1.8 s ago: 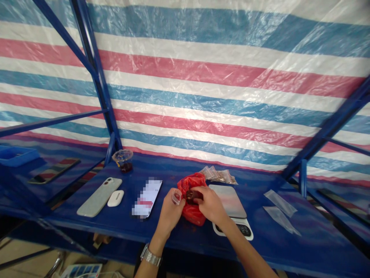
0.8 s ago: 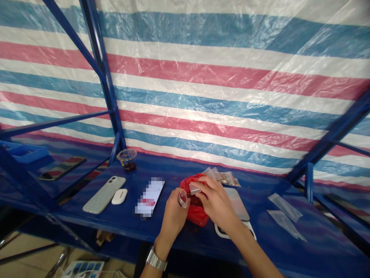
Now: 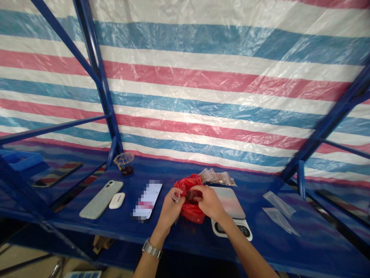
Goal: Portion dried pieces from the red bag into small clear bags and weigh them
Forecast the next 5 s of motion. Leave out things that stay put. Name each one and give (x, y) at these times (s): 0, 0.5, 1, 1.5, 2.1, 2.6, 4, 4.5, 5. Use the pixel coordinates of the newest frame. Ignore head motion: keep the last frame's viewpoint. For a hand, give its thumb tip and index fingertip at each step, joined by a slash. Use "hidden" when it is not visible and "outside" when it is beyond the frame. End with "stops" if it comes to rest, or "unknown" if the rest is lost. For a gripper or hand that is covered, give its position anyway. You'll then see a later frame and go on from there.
small clear zip bag: (176, 196) (183, 200) (181, 200) (181, 198) (180, 202) (185, 211) (193, 181) (191, 188) (192, 187)
small clear scoop with red handle: (195, 195) (187, 193) (195, 193) (197, 195) (202, 202) (200, 207) (206, 179) (202, 184) (202, 183)
left hand: (183, 198)/(183, 194) (188, 196)/(188, 198) (184, 200)/(185, 199) (183, 201)/(186, 198) (184, 207)/(186, 204) (185, 214)/(188, 210) (199, 181)/(197, 181) (196, 188)/(198, 184) (202, 188)/(200, 185)
right hand: (198, 198)/(190, 192) (193, 195)/(183, 191) (200, 195)/(192, 190) (206, 198)/(196, 193) (210, 206)/(199, 204) (206, 211)/(198, 207) (202, 182)/(197, 177) stops

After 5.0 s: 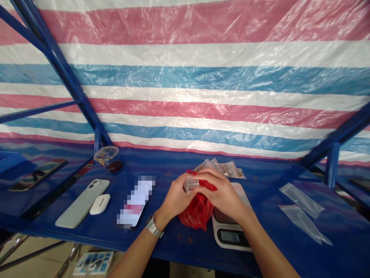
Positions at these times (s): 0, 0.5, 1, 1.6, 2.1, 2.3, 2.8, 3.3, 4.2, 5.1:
small clear zip bag: (188, 185) (181, 182) (180, 221) (168, 209) (172, 215) (172, 212) (173, 207) (184, 198) (174, 215) (180, 214)
small clear scoop with red handle: (199, 184) (204, 187) (194, 203) (196, 189) (195, 198) (194, 202) (196, 196) (196, 193) (202, 194) (199, 191)
left hand: (200, 187)/(198, 182) (189, 179)/(185, 180) (187, 217)/(182, 218) (178, 208)/(175, 206) (175, 212)/(174, 209) (180, 210)/(177, 209) (182, 202)/(179, 203) (186, 195)/(186, 190) (180, 207)/(177, 210) (187, 209)/(185, 211)
right hand: (198, 184)/(192, 179) (205, 187)/(199, 187) (196, 204)/(189, 203) (203, 192)/(192, 188) (204, 198)/(193, 198) (201, 203)/(189, 203) (199, 200)/(190, 197) (198, 193)/(186, 188) (209, 194)/(194, 191) (201, 193)/(192, 189)

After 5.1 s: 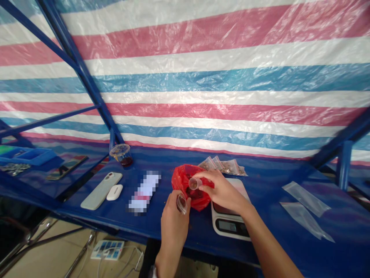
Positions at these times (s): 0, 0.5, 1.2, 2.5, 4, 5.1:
small clear zip bag: (182, 203) (187, 188) (189, 179) (187, 178) (229, 193) (227, 181)
small clear scoop with red handle: (199, 183) (195, 182) (202, 174) (199, 185) (190, 178) (191, 177)
left hand: (188, 199)/(185, 201) (192, 185)/(191, 183) (199, 179)/(196, 178) (191, 185)/(191, 169) (180, 173)/(179, 169) (183, 173)/(185, 176)
right hand: (200, 185)/(192, 181) (200, 181)/(187, 180) (200, 176)/(197, 170) (194, 184)/(191, 186) (237, 175)/(234, 177) (232, 169)/(232, 173)

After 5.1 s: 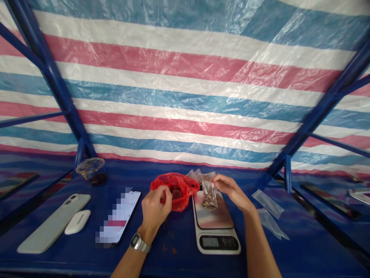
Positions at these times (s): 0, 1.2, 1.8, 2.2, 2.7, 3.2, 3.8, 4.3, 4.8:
small clear zip bag: (209, 195) (181, 188) (177, 188) (180, 189) (179, 190) (179, 191) (180, 193) (183, 190) (179, 190)
left hand: (167, 190)/(169, 192) (158, 190)/(161, 186) (160, 190)/(164, 187) (170, 194)/(169, 181) (170, 192)/(170, 177) (166, 194)/(172, 176) (168, 190)/(171, 182) (162, 191)/(167, 193) (165, 193)/(169, 194)
right hand: (213, 182)/(213, 186) (172, 178)/(170, 175) (171, 178)/(169, 176) (172, 179)/(169, 177) (172, 180)/(168, 179) (174, 181)/(170, 181) (175, 181)/(172, 181) (179, 179)/(177, 179) (177, 178)/(175, 176)

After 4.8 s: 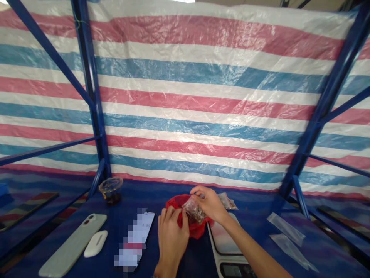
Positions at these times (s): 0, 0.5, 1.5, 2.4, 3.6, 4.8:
small clear zip bag: (194, 209) (193, 210) (209, 230) (214, 235) (209, 240) (213, 242)
left hand: (181, 212)/(184, 214) (185, 212)/(189, 206) (206, 220)/(206, 221) (211, 223)/(211, 225) (206, 225)/(207, 226) (213, 231)/(213, 235)
right hand: (192, 196)/(189, 195) (196, 203)/(192, 197) (214, 217)/(214, 206) (215, 220)/(215, 210) (209, 225)/(211, 210) (216, 232)/(214, 217)

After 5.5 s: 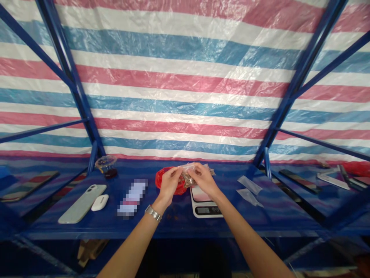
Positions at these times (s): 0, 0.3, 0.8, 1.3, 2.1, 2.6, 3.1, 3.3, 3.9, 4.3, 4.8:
small clear zip bag: (187, 175) (185, 170) (188, 172) (185, 177) (180, 169) (180, 174) (181, 178) (182, 179) (200, 179) (203, 186) (203, 186)
left hand: (184, 168)/(185, 169) (179, 167)/(180, 168) (187, 172)/(188, 173) (184, 174)/(185, 172) (179, 173)/(178, 168) (178, 180)/(177, 173) (176, 183)/(178, 177) (178, 181)/(180, 174) (181, 177)/(184, 174) (164, 189)/(165, 181) (165, 192)/(166, 183)
right hand: (188, 170)/(187, 168) (186, 173)/(184, 172) (188, 178)/(188, 177) (188, 173)/(187, 176) (183, 168)/(183, 164) (180, 174)/(183, 167) (180, 177)/(183, 167) (180, 179)/(181, 168) (202, 173)/(203, 175) (228, 175)/(226, 176) (230, 179)/(229, 179)

